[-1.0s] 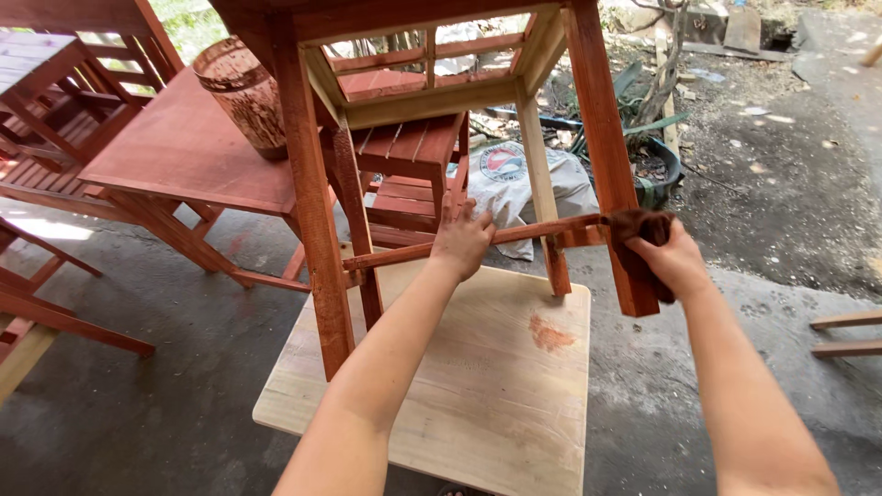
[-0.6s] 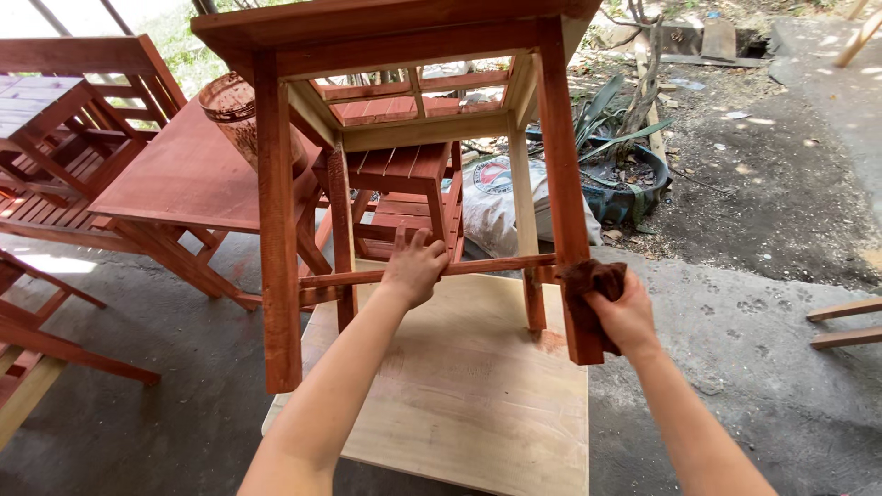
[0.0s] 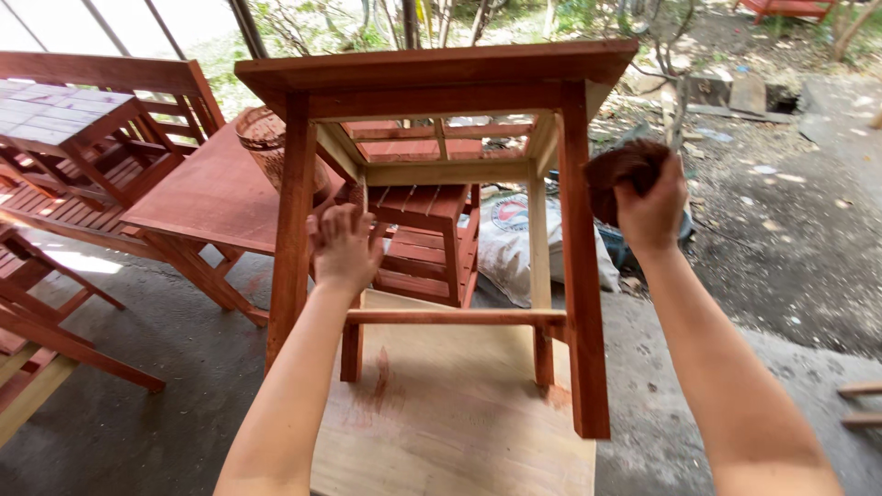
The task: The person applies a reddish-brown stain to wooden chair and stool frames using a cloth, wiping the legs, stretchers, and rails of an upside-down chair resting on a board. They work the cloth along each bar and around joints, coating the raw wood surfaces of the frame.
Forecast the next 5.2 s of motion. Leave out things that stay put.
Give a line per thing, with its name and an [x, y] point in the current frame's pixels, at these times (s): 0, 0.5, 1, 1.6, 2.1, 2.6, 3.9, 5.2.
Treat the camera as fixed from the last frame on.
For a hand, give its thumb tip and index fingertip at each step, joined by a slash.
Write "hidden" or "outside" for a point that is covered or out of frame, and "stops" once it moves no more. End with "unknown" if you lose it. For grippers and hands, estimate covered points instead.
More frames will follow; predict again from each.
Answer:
dark brown staining cloth: [620, 176] [525, 111] [589, 99] [333, 110] [526, 102] [490, 95] [418, 252] [292, 112]
left hand: [379, 241]/[365, 216] [315, 216]/[285, 195] [325, 213]/[293, 196] [333, 212]/[298, 194] [332, 215]/[301, 196] [221, 212]/[198, 212] [387, 219]/[412, 211] [245, 184]/[237, 178]
right hand: [618, 176]/[646, 152] [539, 108]/[520, 97] [579, 101]/[593, 92] [320, 129]/[301, 124] [538, 118]/[518, 101] [511, 89]/[494, 67] [427, 234]/[418, 214] [298, 127]/[279, 115]

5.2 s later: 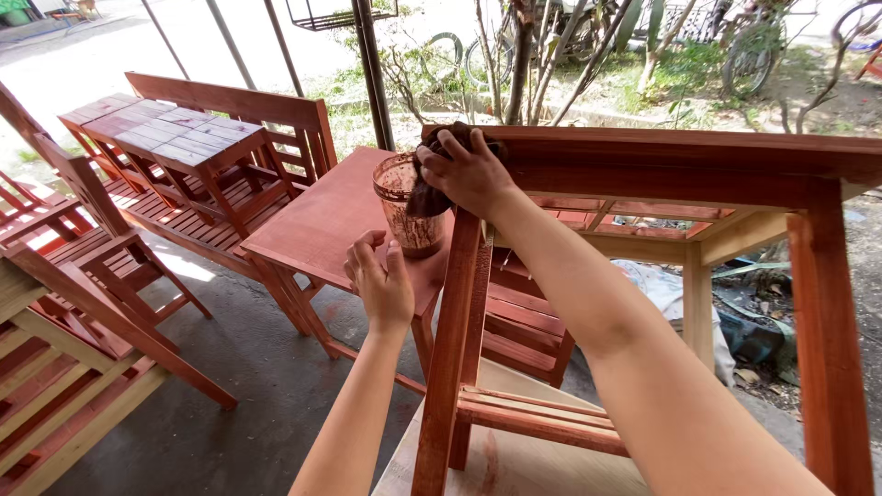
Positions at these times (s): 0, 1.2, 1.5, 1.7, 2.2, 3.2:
dark brown staining cloth: [441, 168] outside [824, 200] [785, 187] [762, 223] outside
left hand: [394, 244]/[383, 235] [577, 249]/[562, 236] [599, 259]/[584, 245] [589, 270]/[575, 256] [584, 292]/[574, 278] [538, 362]/[526, 343]
right hand: [445, 184]/[427, 169] outside [827, 180]/[853, 158] [767, 190]/[792, 173] [761, 240]/[788, 224] outside

